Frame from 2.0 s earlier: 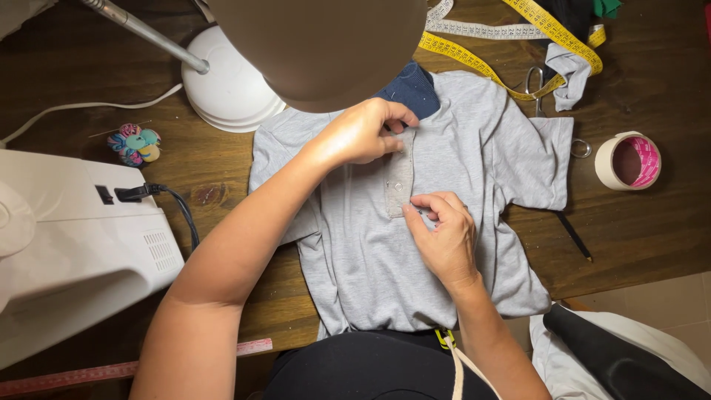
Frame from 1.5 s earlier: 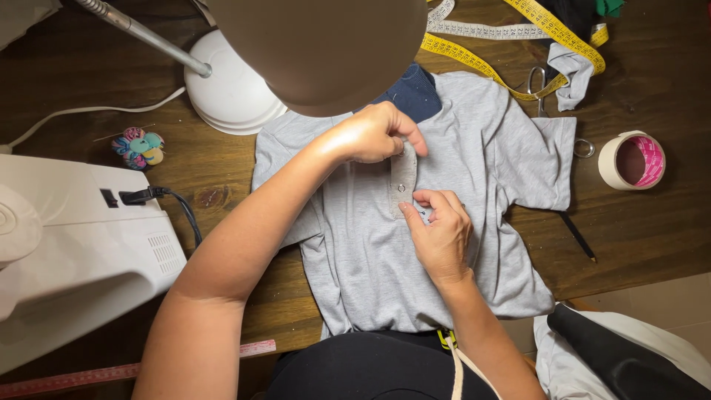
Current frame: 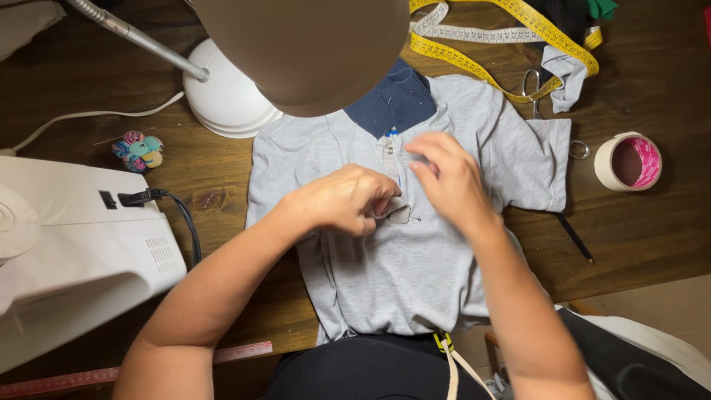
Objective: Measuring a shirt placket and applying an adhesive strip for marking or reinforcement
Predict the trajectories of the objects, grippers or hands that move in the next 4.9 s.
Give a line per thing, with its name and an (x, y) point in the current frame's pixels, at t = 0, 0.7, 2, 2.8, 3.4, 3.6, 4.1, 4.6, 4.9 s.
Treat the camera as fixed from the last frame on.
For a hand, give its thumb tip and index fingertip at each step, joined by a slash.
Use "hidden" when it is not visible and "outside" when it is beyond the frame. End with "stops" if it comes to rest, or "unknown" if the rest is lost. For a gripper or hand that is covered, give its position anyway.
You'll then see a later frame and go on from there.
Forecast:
gray fabric placket strip with snaps: (393, 207) (387, 214) (391, 215) (395, 213) (393, 204) (393, 191) (394, 180) (391, 180) (386, 185)
left hand: (370, 221)/(374, 213) (367, 228)/(376, 226) (380, 229)/(382, 222) (376, 222)/(386, 214) (385, 212)/(388, 206) (385, 195)/(390, 189) (394, 161)/(399, 153) (386, 163)/(393, 158) (382, 174)/(386, 164)
right hand: (412, 164)/(403, 150) (408, 153)/(411, 144) (405, 123)/(403, 115) (399, 89)/(409, 81) (414, 136)/(414, 132) (421, 186)/(421, 181) (400, 213)/(408, 208) stops

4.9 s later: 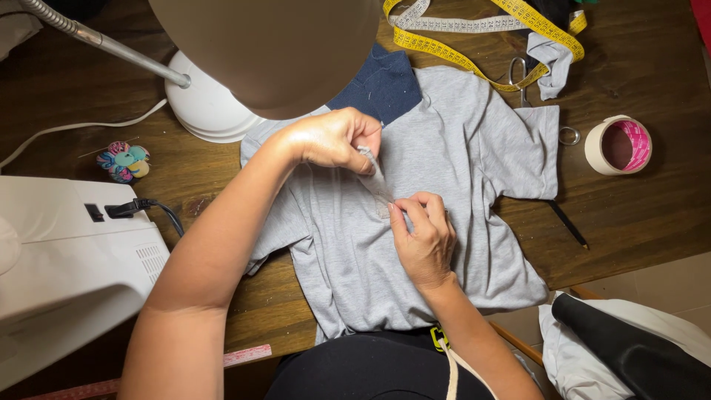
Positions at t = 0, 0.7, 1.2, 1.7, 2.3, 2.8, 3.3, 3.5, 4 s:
gray fabric placket strip with snaps: (377, 182) (385, 177) (388, 173) (386, 182) stops
left hand: (372, 171)/(375, 161) (386, 153)/(389, 142) (397, 156)/(394, 151) (391, 175)/(396, 162) (382, 163)/(393, 159) (377, 158)/(391, 158) (373, 186)/(380, 177) (381, 186)/(382, 176) (388, 183)/(394, 178)

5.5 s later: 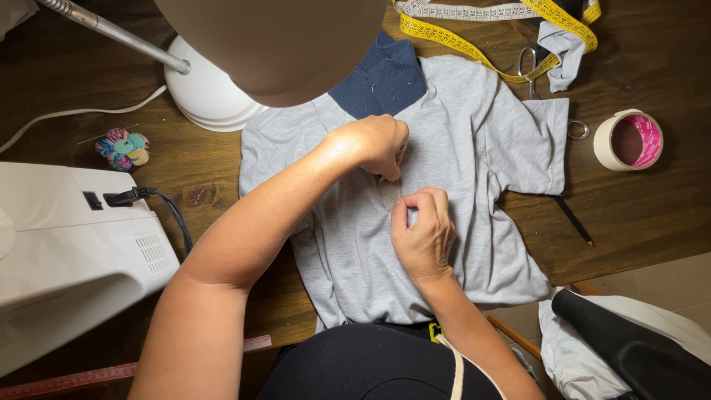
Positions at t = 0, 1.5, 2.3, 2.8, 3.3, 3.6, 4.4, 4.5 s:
gray fabric placket strip with snaps: (390, 186) (388, 169) stops
left hand: (390, 179)/(390, 172) (384, 144)/(380, 139) (383, 133)/(379, 130) (382, 123)/(378, 127) (383, 144)/(379, 134) (383, 139)/(382, 134) stops
right hand: (401, 200)/(406, 205) (399, 205)/(397, 192) (398, 207)/(395, 193) (396, 194)/(397, 193) (389, 155)/(394, 152) (388, 153)/(395, 145) (387, 156)/(400, 141) (393, 166)/(406, 150)

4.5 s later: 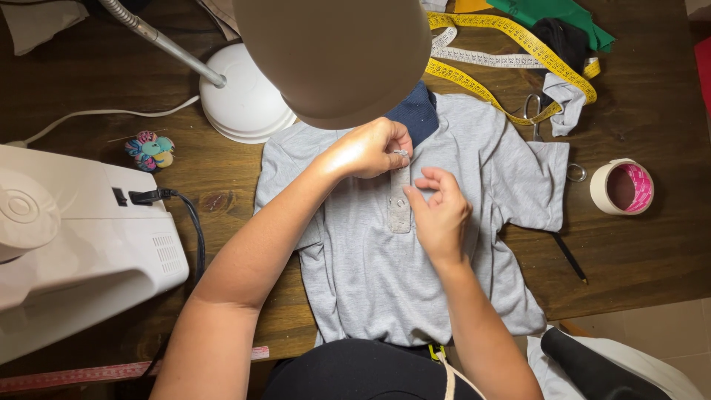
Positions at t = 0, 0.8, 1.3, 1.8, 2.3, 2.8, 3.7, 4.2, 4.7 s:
left hand: (406, 164)/(406, 158) (394, 193)/(398, 194) (400, 200)/(402, 197) (406, 202)/(403, 198) (408, 201)/(403, 198) (410, 203)/(405, 199) (408, 205)/(401, 205) (414, 207)/(404, 203) (415, 205)/(403, 200)
right hand: (408, 189)/(422, 175) (426, 181)/(423, 176) (409, 126)/(407, 108) (389, 158)/(392, 148) (392, 162)/(389, 153) (417, 167)/(420, 159) (409, 164)/(411, 159) (398, 156)/(389, 140) (408, 130)/(410, 110)

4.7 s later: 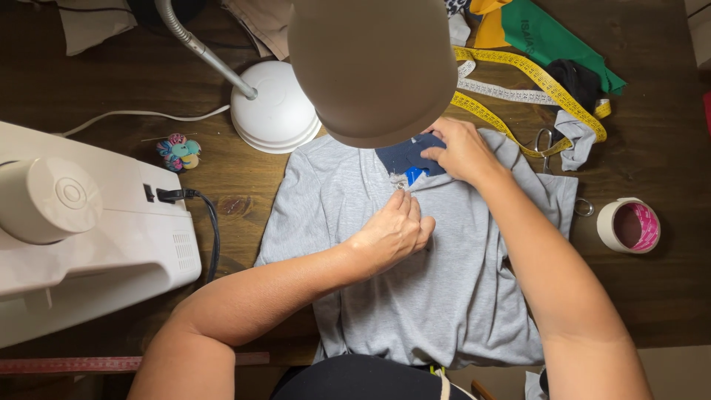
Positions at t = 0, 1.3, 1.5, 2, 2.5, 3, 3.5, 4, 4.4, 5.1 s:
left hand: (427, 228)/(415, 222) (411, 187)/(423, 188) (411, 189)/(424, 198) (410, 202)/(420, 194) (408, 203)/(418, 205) (411, 197)/(423, 208) (407, 215)/(418, 209) (413, 218)/(417, 214) (416, 209)/(420, 205) (415, 213)/(418, 215)
right hand: (425, 154)/(429, 136) (393, 265)/(411, 249) (394, 265)/(412, 250) (404, 236)/(417, 236) (412, 236)/(420, 237) (412, 244)/(420, 245) (419, 242)/(423, 247) (419, 243)/(423, 248) (419, 244)/(425, 243) (419, 236)/(423, 242)

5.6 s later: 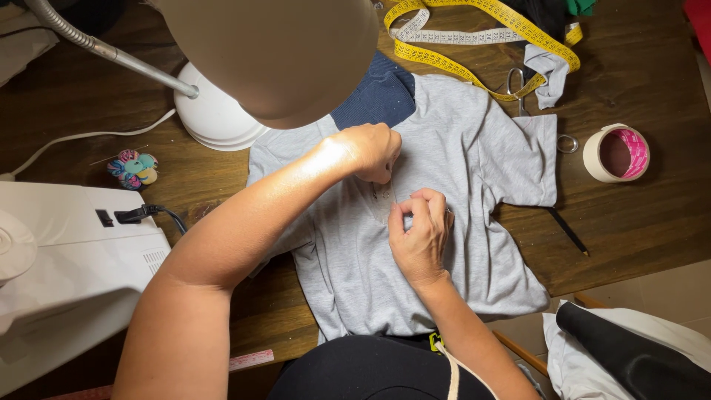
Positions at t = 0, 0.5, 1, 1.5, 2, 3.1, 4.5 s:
left hand: (380, 175)/(382, 173) (381, 180)/(378, 164) (377, 179)/(376, 166) (384, 174)/(379, 161) stops
right hand: (396, 205)/(403, 215) (393, 205)/(397, 208) (393, 213)/(394, 207) (395, 218)/(394, 211) (395, 219)/(395, 213) (386, 178)/(386, 177) (388, 178)/(388, 172)

